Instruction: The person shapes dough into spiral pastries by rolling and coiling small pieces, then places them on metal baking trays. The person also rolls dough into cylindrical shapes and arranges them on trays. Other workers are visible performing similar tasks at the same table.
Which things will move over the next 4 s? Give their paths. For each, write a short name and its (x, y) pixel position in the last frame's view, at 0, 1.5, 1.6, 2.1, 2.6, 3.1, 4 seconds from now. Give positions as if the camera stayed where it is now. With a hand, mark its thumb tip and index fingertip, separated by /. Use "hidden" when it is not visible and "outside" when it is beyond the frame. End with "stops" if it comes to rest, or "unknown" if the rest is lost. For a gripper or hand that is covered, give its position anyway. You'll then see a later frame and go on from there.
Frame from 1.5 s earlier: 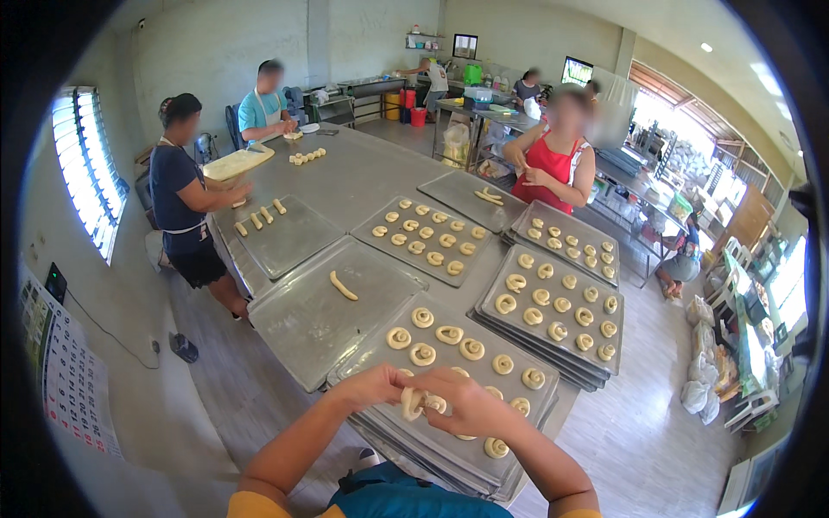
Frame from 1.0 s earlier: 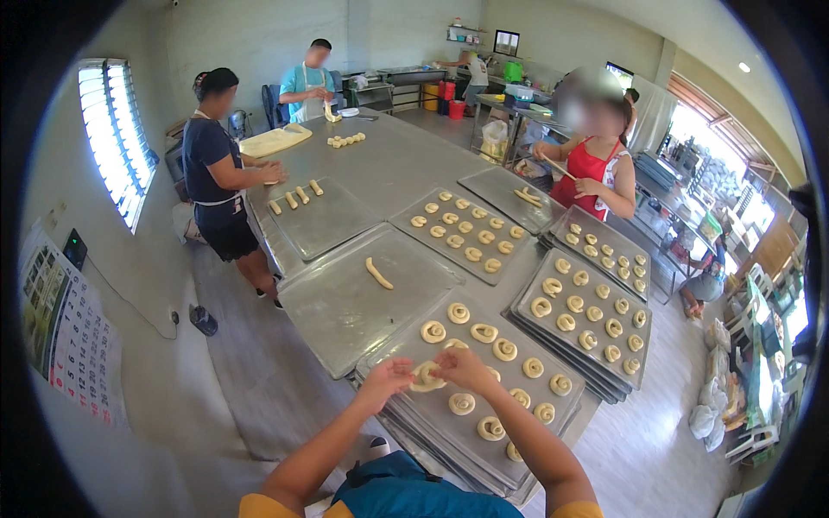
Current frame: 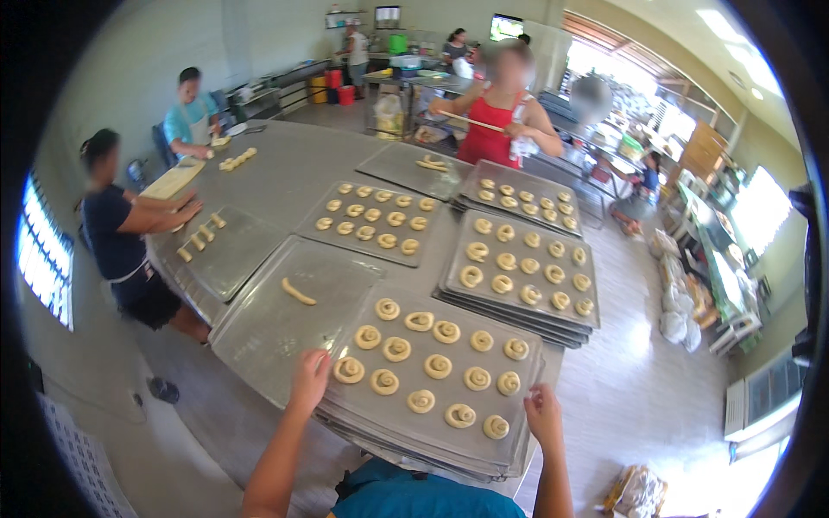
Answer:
spiral dough pastry: (348, 370) (458, 281) (466, 263) (473, 260) stops
baking tray of spiral pastries: (430, 373) (526, 280) (530, 265) stops
rolled dough strip: (297, 293) (297, 293) (297, 293) (297, 293) (294, 292) (361, 207) (381, 163)
left hand: (328, 360)/(327, 353) (440, 263)/(437, 283) (456, 248)/(448, 265) (290, 337)/(272, 323) (270, 398)/(272, 397) (275, 400)/(277, 395) (254, 387)/(252, 382)
right hand: (526, 400)/(531, 390) (609, 332)/(602, 337) (607, 315)/(601, 318) (512, 304)/(510, 289) (312, 309)/(316, 301) (373, 186)/(375, 187) (406, 333)/(408, 320)

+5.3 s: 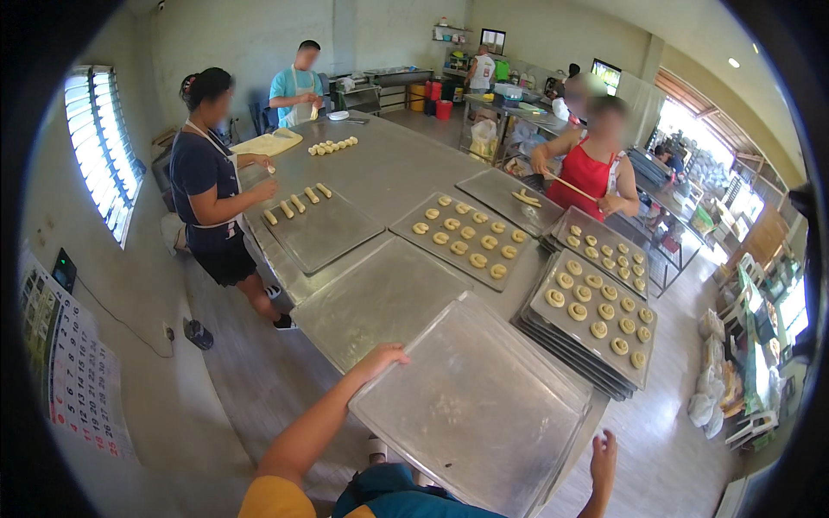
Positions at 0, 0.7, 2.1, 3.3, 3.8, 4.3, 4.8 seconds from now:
empty metal baking tray: (378, 304) (377, 302) (483, 390) (418, 341) (427, 352) (431, 359) (422, 354)
stack of empty baking trays: (479, 427) (479, 427) (482, 397) (424, 352) (431, 359) (434, 363) (423, 358)
left hand: (406, 365)/(408, 363) (320, 330)/(321, 334) (425, 368)/(400, 344) (359, 294)/(338, 304) (361, 304)/(345, 294) (429, 248)/(422, 234) (342, 374)/(312, 361)
right hand: (597, 439)/(603, 432) (567, 452)/(575, 448) (575, 443)/(561, 452) (479, 399)/(468, 411) (506, 398)/(490, 404) stops

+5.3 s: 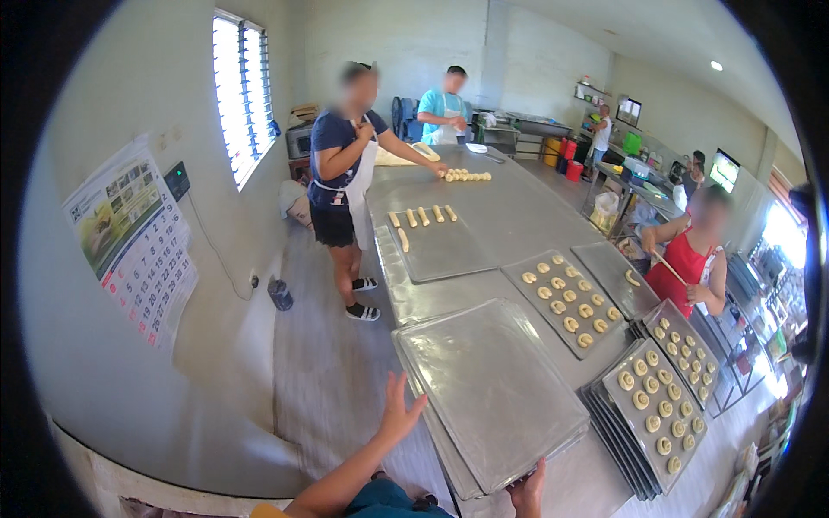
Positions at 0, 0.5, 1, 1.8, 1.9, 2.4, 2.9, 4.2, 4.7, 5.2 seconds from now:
left hand: (426, 397)/(403, 373) (542, 367)/(546, 341) (460, 424)/(461, 406) (452, 415)/(450, 396) (453, 417)/(453, 398) (456, 426)/(456, 410) (436, 424)/(436, 406) (426, 380)/(401, 353) (455, 328)/(433, 317) (456, 317)/(431, 323)
right hand: (542, 458)/(523, 458) (543, 457)/(523, 457) (544, 460)/(525, 457) (540, 459)/(520, 457) (541, 460)/(522, 459) (539, 456)/(517, 454) (542, 458)/(519, 455) (584, 451)/(604, 451) (540, 479)/(520, 483) (530, 458)/(512, 458)

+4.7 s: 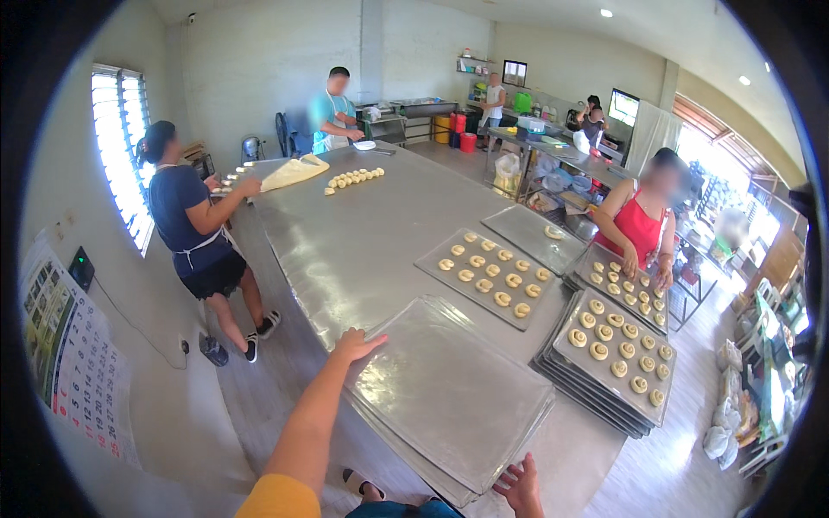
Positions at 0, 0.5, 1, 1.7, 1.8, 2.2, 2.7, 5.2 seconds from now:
empty metal baking tray: (449, 391) (447, 389) (443, 384) (403, 350) (400, 344) (392, 326) (391, 315) (376, 304)
stack of empty baking trays: (447, 398) (445, 396) (441, 391) (402, 357) (399, 351) (392, 333) (391, 323) (383, 315)
left hand: (386, 340)/(361, 334) (383, 329)/(362, 341) (380, 323)/(357, 340) (353, 294)/(338, 300) (351, 290)/(337, 296) (349, 274)/(338, 283) (347, 269)/(348, 278) (211, 201)/(216, 199)
right hand: (528, 457)/(510, 465) (509, 442)/(492, 446) (485, 443)/(486, 451) (440, 400)/(446, 415) (434, 394)/(440, 410) (427, 372)/(434, 392) (443, 376)/(458, 396) (293, 218)/(307, 219)

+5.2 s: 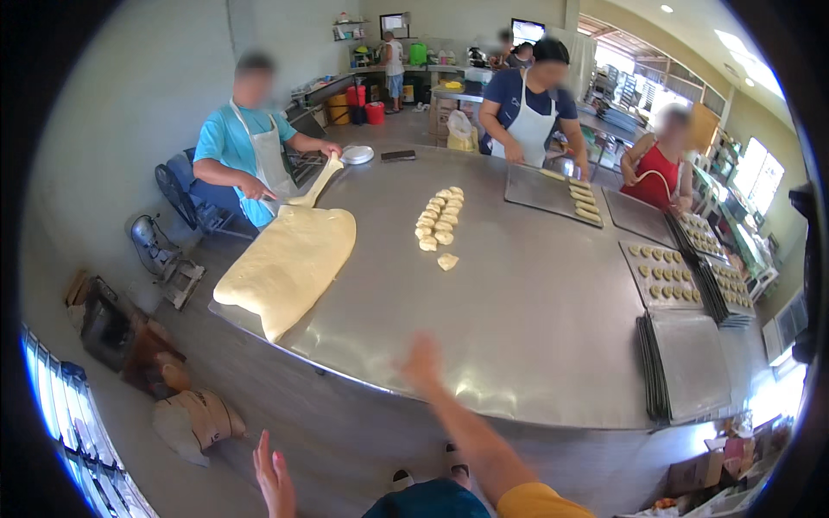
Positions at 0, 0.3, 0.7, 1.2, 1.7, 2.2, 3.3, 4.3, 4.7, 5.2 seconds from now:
left hand: (276, 450)/(265, 429) (317, 415)/(294, 388) (485, 436)/(494, 437) (602, 516)/(630, 490) (600, 426)/(606, 388) (658, 372)/(627, 361) (680, 416)/(685, 386) (592, 407)/(580, 362) (482, 347)/(488, 331) (496, 341)/(496, 328)
right hand: (443, 340)/(469, 327) (333, 413)/(321, 395) (552, 466)/(550, 426) (597, 468)/(589, 445) (692, 403)/(678, 387) (718, 348)/(716, 359) (686, 380)/(674, 359) (530, 364)/(495, 369) (623, 352)/(577, 353) (578, 361)/(570, 366)

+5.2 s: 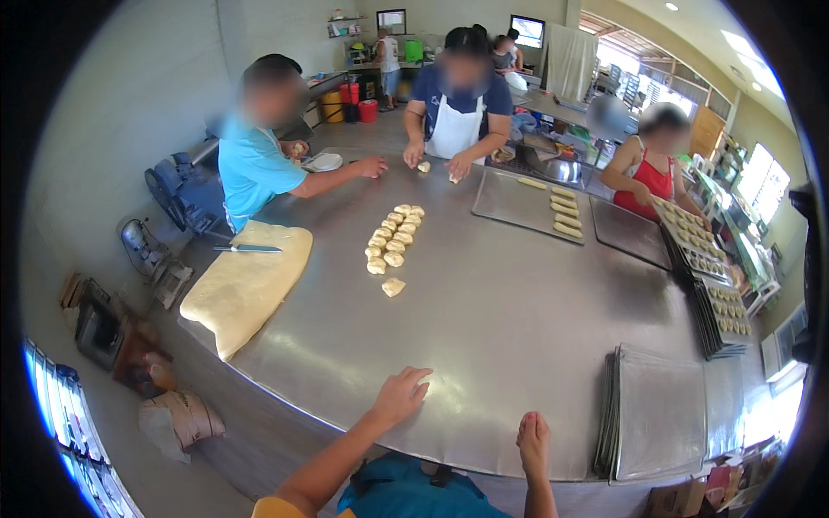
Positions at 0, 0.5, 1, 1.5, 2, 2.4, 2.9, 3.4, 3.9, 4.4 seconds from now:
small dough piece: (392, 287) (394, 290) (409, 368) (524, 415) (510, 375) (509, 374) (509, 376) (505, 382) (503, 381) (494, 367)
small dough piece: (376, 265) (376, 265) (376, 265) (374, 279) (446, 369) (449, 371) (442, 370) (445, 378) (443, 379) (444, 372)
left hand: (426, 387)/(428, 373) (359, 423)/(356, 408) (377, 289)/(369, 287) (390, 281)/(374, 278) (453, 377)/(452, 356) (470, 329)/(460, 325) (469, 325)/(456, 323) (474, 341)/(461, 318) (467, 342)/(451, 318) (472, 333)/(460, 306)
right hand: (522, 414)/(514, 417) (398, 290)/(414, 288) (407, 367)/(409, 361) (521, 413)/(528, 407) (510, 376)/(514, 365) (509, 325)/(513, 321) (496, 331)/(503, 326) (493, 341)/(506, 323) (491, 344)/(506, 325) (482, 340)/(495, 318)

